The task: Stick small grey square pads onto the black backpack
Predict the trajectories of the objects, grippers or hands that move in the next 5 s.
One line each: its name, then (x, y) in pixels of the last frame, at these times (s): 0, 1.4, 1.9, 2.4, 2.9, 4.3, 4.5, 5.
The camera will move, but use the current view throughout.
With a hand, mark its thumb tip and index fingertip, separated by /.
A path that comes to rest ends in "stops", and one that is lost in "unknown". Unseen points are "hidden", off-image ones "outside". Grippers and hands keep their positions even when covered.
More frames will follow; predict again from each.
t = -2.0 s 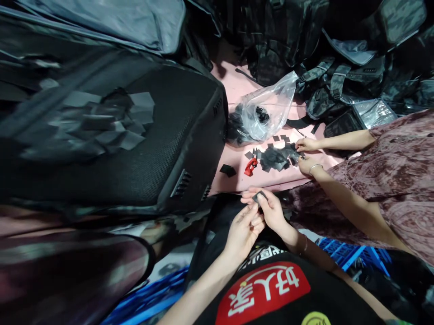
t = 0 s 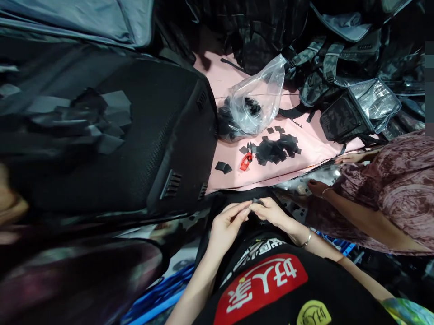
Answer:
small dark grey square pad: (254, 201) (257, 205) (255, 208) (259, 198) (246, 180) hidden hidden hidden
small dark grey square pad: hidden hidden hidden hidden hidden (224, 167) (226, 169) (239, 196)
left hand: (249, 211)/(251, 205) (260, 211)/(257, 212) (251, 209)/(250, 212) (238, 205)/(234, 204) (237, 178)/(235, 180) (187, 239)/(179, 235) (189, 233)/(188, 230) (214, 224)/(216, 220)

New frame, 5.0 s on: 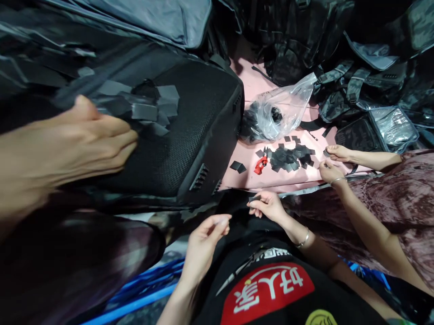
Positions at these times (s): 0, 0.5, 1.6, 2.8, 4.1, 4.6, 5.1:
small dark grey square pad: (254, 199) (261, 200) (254, 212) (257, 222) (257, 219) (255, 219) (256, 214)
left hand: (228, 222)/(229, 219) (193, 237)/(178, 240) (246, 216)/(248, 217) (259, 228)/(254, 227) (258, 223)/(255, 225) (259, 223)/(255, 227) (256, 216)/(258, 225)
right hand: (250, 202)/(250, 205) (258, 199)/(265, 212) (254, 215)/(248, 213) (261, 223)/(262, 228) (261, 218)/(258, 219) (259, 218)/(262, 222) (258, 218)/(254, 216)

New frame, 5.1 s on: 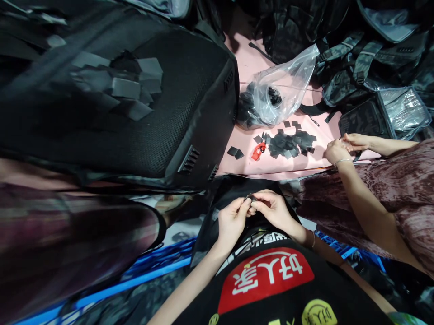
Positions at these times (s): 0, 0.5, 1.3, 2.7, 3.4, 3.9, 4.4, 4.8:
small dark grey square pad: (251, 199) (254, 199) (257, 203) (253, 201) (256, 207) (258, 202) (256, 202) (257, 210)
left hand: (251, 201)/(253, 209) (256, 204)/(254, 202) (256, 203)/(253, 208) (247, 204)/(248, 205) (255, 210)/(246, 206) stops
right hand: (253, 203)/(249, 201) (258, 197)/(261, 205) (255, 198)/(268, 207) (256, 204)/(253, 199) (256, 204)/(252, 203) (257, 201)/(262, 209) (256, 200)/(267, 212) (254, 205)/(269, 213)

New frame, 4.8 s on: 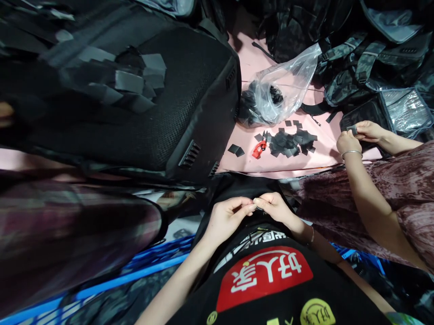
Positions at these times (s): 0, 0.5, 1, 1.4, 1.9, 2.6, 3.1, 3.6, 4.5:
small dark grey square pad: (256, 207) (254, 198) (252, 199) (255, 200) (254, 195) (255, 197) (254, 198) (252, 190) (262, 188)
left hand: (254, 207)/(253, 211) (249, 201)/(250, 203) (248, 200)/(248, 203) (248, 202)/(250, 203) (251, 201)/(253, 196) (253, 202)/(256, 197) (251, 201)/(253, 201) (248, 193)/(246, 192) (245, 190)/(248, 188)
right hand: (253, 202)/(268, 211) (259, 191)/(254, 200) (257, 198)/(251, 193) (257, 199)/(251, 194) (261, 198)/(255, 196) (263, 200)/(257, 195) (260, 199)/(254, 200) (256, 189)/(259, 190) (263, 182)/(264, 191)

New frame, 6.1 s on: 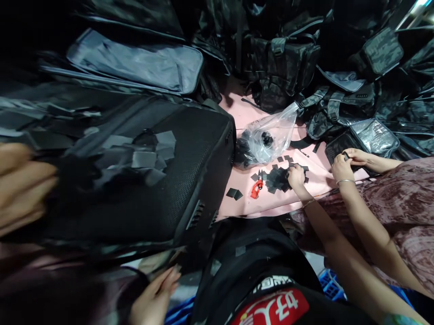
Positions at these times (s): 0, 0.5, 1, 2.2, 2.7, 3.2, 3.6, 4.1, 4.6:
small dark grey square pad: (237, 195) (235, 189) (244, 205) (245, 240) (245, 249) (249, 248) (252, 252) (249, 259) (255, 255)
right hand: (336, 164)/(329, 164) (337, 165)/(339, 163) (237, 211)/(237, 210) (248, 245)/(245, 253) (256, 259)/(243, 249) (264, 244)/(259, 252) (267, 246)/(279, 258) (263, 252)/(269, 271) (268, 251)/(277, 260)

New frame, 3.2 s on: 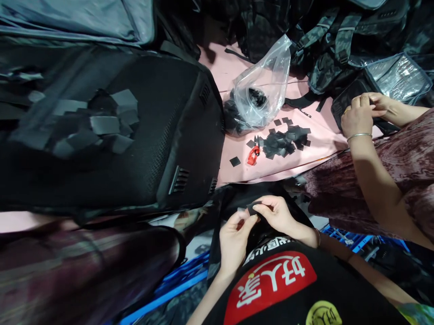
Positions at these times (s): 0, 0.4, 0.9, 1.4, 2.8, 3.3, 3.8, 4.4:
small dark grey square pad: (254, 208) (256, 211) (254, 217) (259, 214) (259, 198) (260, 207) (231, 197) hidden
left hand: (256, 217)/(252, 221) (258, 217)/(253, 207) (261, 219)/(259, 225) (259, 216)/(261, 231) (246, 212)/(244, 202) (255, 209)/(255, 210) (216, 204)/(216, 210) (177, 226)/(183, 236)
right hand: (254, 206)/(251, 212) (259, 206)/(271, 217) (254, 212)/(262, 227) (260, 211)/(269, 219) (262, 189)/(261, 205) (251, 199)/(259, 211) unknown

